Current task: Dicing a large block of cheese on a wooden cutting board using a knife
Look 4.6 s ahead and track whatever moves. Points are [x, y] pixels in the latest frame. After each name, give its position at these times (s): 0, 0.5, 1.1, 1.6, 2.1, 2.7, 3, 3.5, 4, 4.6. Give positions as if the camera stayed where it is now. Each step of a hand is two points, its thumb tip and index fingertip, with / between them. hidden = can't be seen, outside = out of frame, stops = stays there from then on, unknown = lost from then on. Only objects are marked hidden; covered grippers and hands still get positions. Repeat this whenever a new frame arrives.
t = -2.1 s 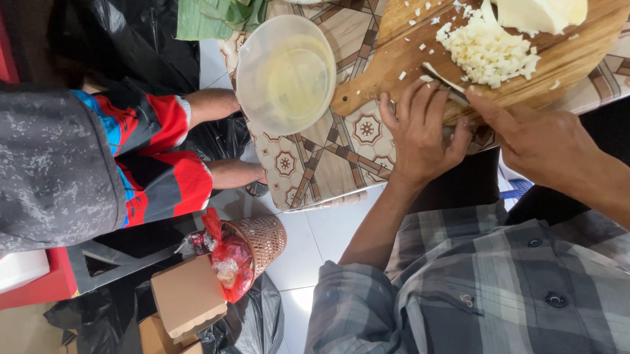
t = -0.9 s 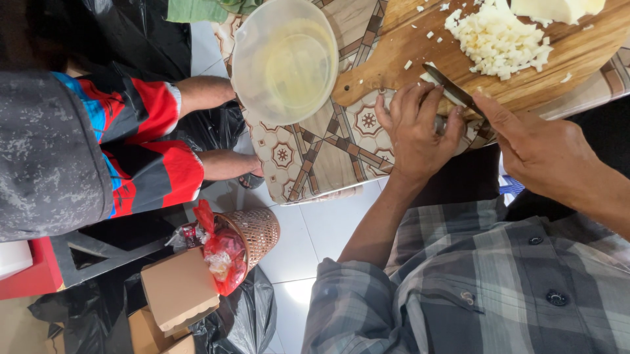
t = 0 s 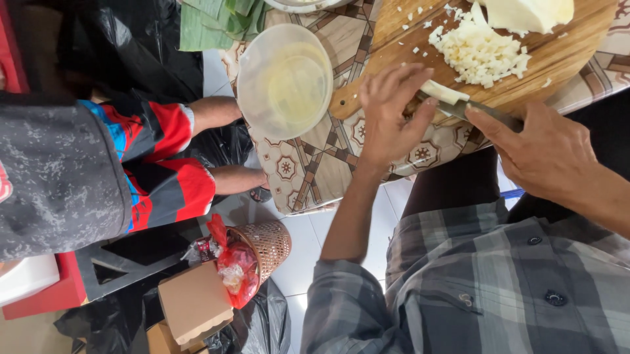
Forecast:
kitchen knife: [471, 109] [458, 117] [452, 121] [477, 92] [459, 106] [453, 110] [454, 109] [474, 107] [511, 94] [510, 99]
thin cheese slice cut into sticks: [442, 92] [442, 80] [444, 81] [440, 81] [428, 94] [423, 93] [424, 91] [433, 94] [436, 93] [450, 82]
left hand: [436, 100]/[430, 74] [422, 73]/[432, 60] [418, 83]/[437, 77] [439, 79]/[439, 70] [433, 109]/[419, 94] [436, 110]/[419, 93] [438, 110]/[420, 92] [423, 107]/[423, 60] [424, 105]/[445, 58] [452, 95]/[450, 71]
right hand: [499, 146]/[470, 107] [480, 149]/[459, 111] [488, 151]/[457, 117] [502, 121]/[487, 78] [500, 144]/[472, 99] [494, 149]/[463, 104] [499, 151]/[464, 102] [509, 142]/[487, 103] [543, 131]/[536, 88] [541, 133]/[531, 93]

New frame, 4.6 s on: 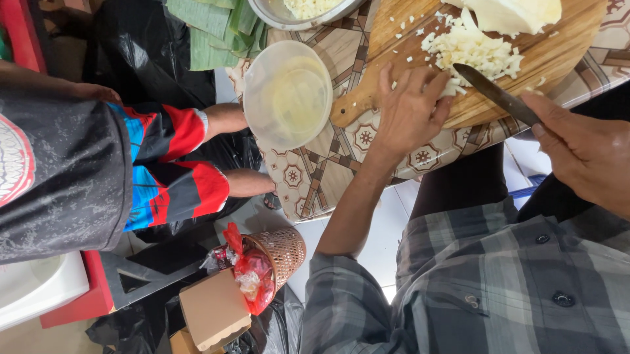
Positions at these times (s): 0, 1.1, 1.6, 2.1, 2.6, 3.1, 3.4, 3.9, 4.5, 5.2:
kitchen knife: [507, 101] [488, 98] [484, 95] [480, 97] [479, 97] [472, 103] [479, 94] [468, 103] [466, 109] [463, 110]
thin cheese slice cut into sticks: [448, 87] [438, 83] [437, 83] [435, 86] [433, 89] [431, 90] [431, 90] [428, 93] stops
left hand: [451, 100]/[447, 77] [440, 94]/[433, 75] [442, 93]/[431, 74] [443, 96]/[430, 78] [441, 95]/[428, 81] [438, 96]/[427, 83] [440, 99]/[424, 81] [434, 98]/[424, 84] [422, 110]/[416, 88] [424, 106]/[422, 91]
right hand: [541, 133]/[527, 94] [531, 141]/[506, 94] [525, 134]/[500, 92] [520, 132]/[498, 94] [524, 137]/[493, 91] [519, 140]/[487, 98] [518, 134]/[496, 89] [512, 140]/[483, 96] [508, 145]/[478, 103] [500, 144]/[476, 104]

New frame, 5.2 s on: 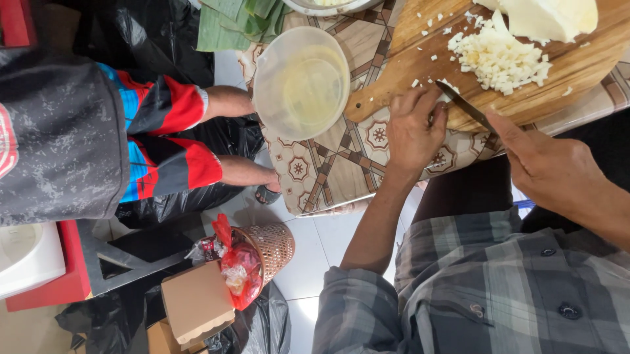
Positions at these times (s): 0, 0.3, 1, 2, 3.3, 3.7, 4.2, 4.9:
kitchen knife: [478, 115] [488, 108] [481, 114] [470, 122] [472, 117] [464, 128] [466, 130] [494, 96]
thin cheese slice cut into sticks: [442, 95] [439, 99] [435, 100] [430, 104] [428, 103] [429, 101] [429, 102] hidden
left hand: [441, 107]/[441, 91] [443, 106]/[439, 91] [438, 107]/[434, 87] [432, 109]/[428, 96] [428, 108]/[427, 102] [423, 112]/[428, 105] [424, 114]/[424, 108] [430, 87]/[436, 78]
right hand: [512, 152]/[492, 110] [518, 145]/[500, 99] [509, 146]/[495, 104] [503, 152]/[485, 115] [502, 148]/[485, 109] [499, 158]/[475, 122] [497, 155]/[480, 124] [525, 131]/[502, 97]

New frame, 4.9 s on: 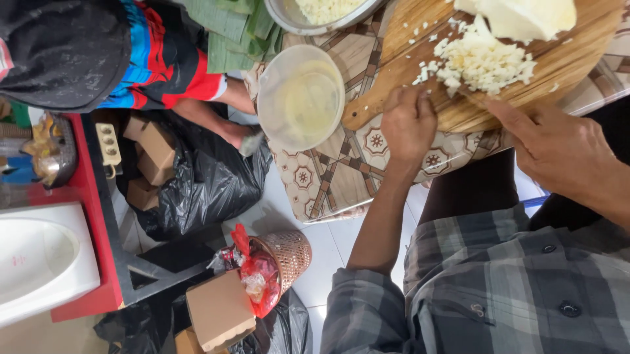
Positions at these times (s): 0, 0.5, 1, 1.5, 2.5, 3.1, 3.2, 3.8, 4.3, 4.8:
kitchen knife: [482, 100] [494, 106] [504, 100] [503, 97] [527, 111] [527, 98] [525, 99] [454, 129] [500, 89] [501, 95]
broad flat cheese slab: hidden hidden hidden hidden [514, 21] [509, 51] stops
narrow cheese strip: hidden hidden hidden hidden [464, 39] [457, 19] [451, 17] [379, 79] [425, 83] [426, 76]
left hand: [420, 96]/[425, 87] [406, 100]/[406, 89] [420, 81]/[422, 78] [454, 75]/[455, 61] [483, 42]/[477, 38] [457, 10]/outside [444, 8]/outside [372, 70]/[360, 60] [420, 70]/[422, 84] [399, 79]/[393, 45]
right hand: [517, 133]/[489, 101] [510, 143]/[492, 102] [521, 132]/[505, 94] [520, 123]/[506, 94] [548, 137]/[538, 109] [554, 123]/[546, 95] [553, 122]/[545, 95] [475, 145]/[472, 132] [521, 105]/[527, 113] [527, 112]/[529, 120]

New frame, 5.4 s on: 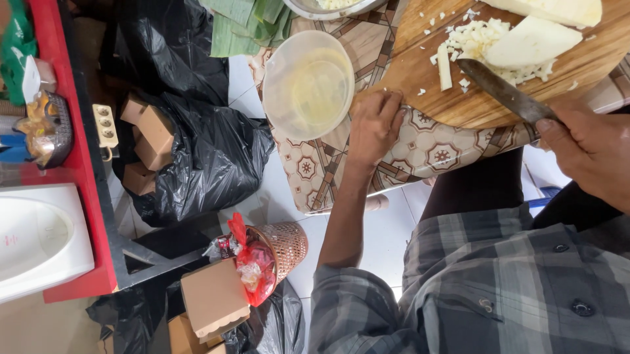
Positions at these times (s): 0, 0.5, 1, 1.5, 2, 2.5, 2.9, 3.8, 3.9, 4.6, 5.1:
kitchen knife: [519, 103] [506, 113] [523, 121] [467, 125] [418, 130] [496, 109] [486, 101] [472, 99] [470, 99] [486, 108] [477, 104]
narrow cheese strip: [444, 67] [444, 67] [444, 61] [393, 36] [367, 61] [432, 85] [445, 86] [447, 88] [446, 88] [447, 87] [440, 92]
left hand: [406, 107]/[400, 93] [409, 101]/[406, 97] [452, 67]/[436, 74] [388, 43]/[382, 27] [362, 66]/[355, 54] [425, 85]/[422, 88] [444, 99]/[443, 83] [449, 93]/[437, 76] [448, 93]/[436, 77] [449, 91]/[439, 72] [440, 104]/[439, 92]
right hand: [547, 121]/[548, 135] [535, 133]/[536, 137] [550, 146]/[546, 132] [491, 143]/[500, 141] [438, 150]/[437, 146] [510, 133]/[518, 127] [503, 129]/[494, 83] [504, 135]/[479, 89] [506, 133]/[478, 91] [506, 131]/[491, 89] [502, 138]/[487, 90]

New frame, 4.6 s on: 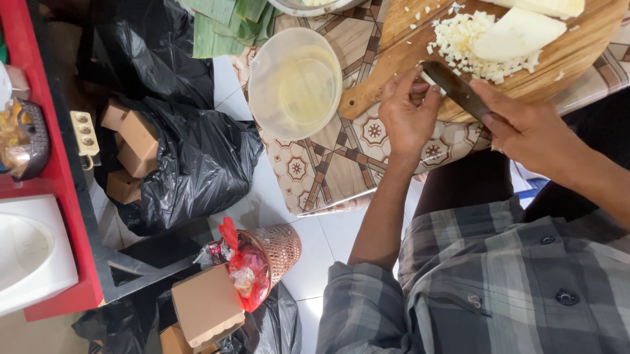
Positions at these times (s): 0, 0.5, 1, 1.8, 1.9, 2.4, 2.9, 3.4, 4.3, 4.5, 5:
kitchen knife: [471, 101] [462, 98] [450, 102] [450, 108] [449, 110] [457, 113] [442, 119] [437, 118] [431, 114] [442, 104] [469, 95]
narrow cheese strip: [432, 82] [425, 87] [426, 88] [431, 89] [432, 91] [429, 99] [420, 97] [418, 97] [416, 91] [415, 77] [421, 84]
left hand: [434, 86]/[423, 67] [426, 99]/[424, 87] [431, 102]/[423, 83] [414, 94]/[407, 80] [408, 93]/[400, 79] [421, 100]/[430, 90] [418, 96]/[422, 86] [395, 97]/[415, 87] [382, 88]/[406, 84] [396, 56]/[406, 58] [398, 79]/[424, 72]
right hand: [491, 124]/[475, 82] [487, 131]/[471, 84] [480, 141]/[460, 94] [490, 152]/[459, 111] [489, 151]/[457, 113] [482, 151]/[455, 120] [481, 147]/[447, 117] [476, 153]/[442, 117] [472, 157]/[437, 115] [478, 145]/[449, 98] [497, 131]/[482, 85]

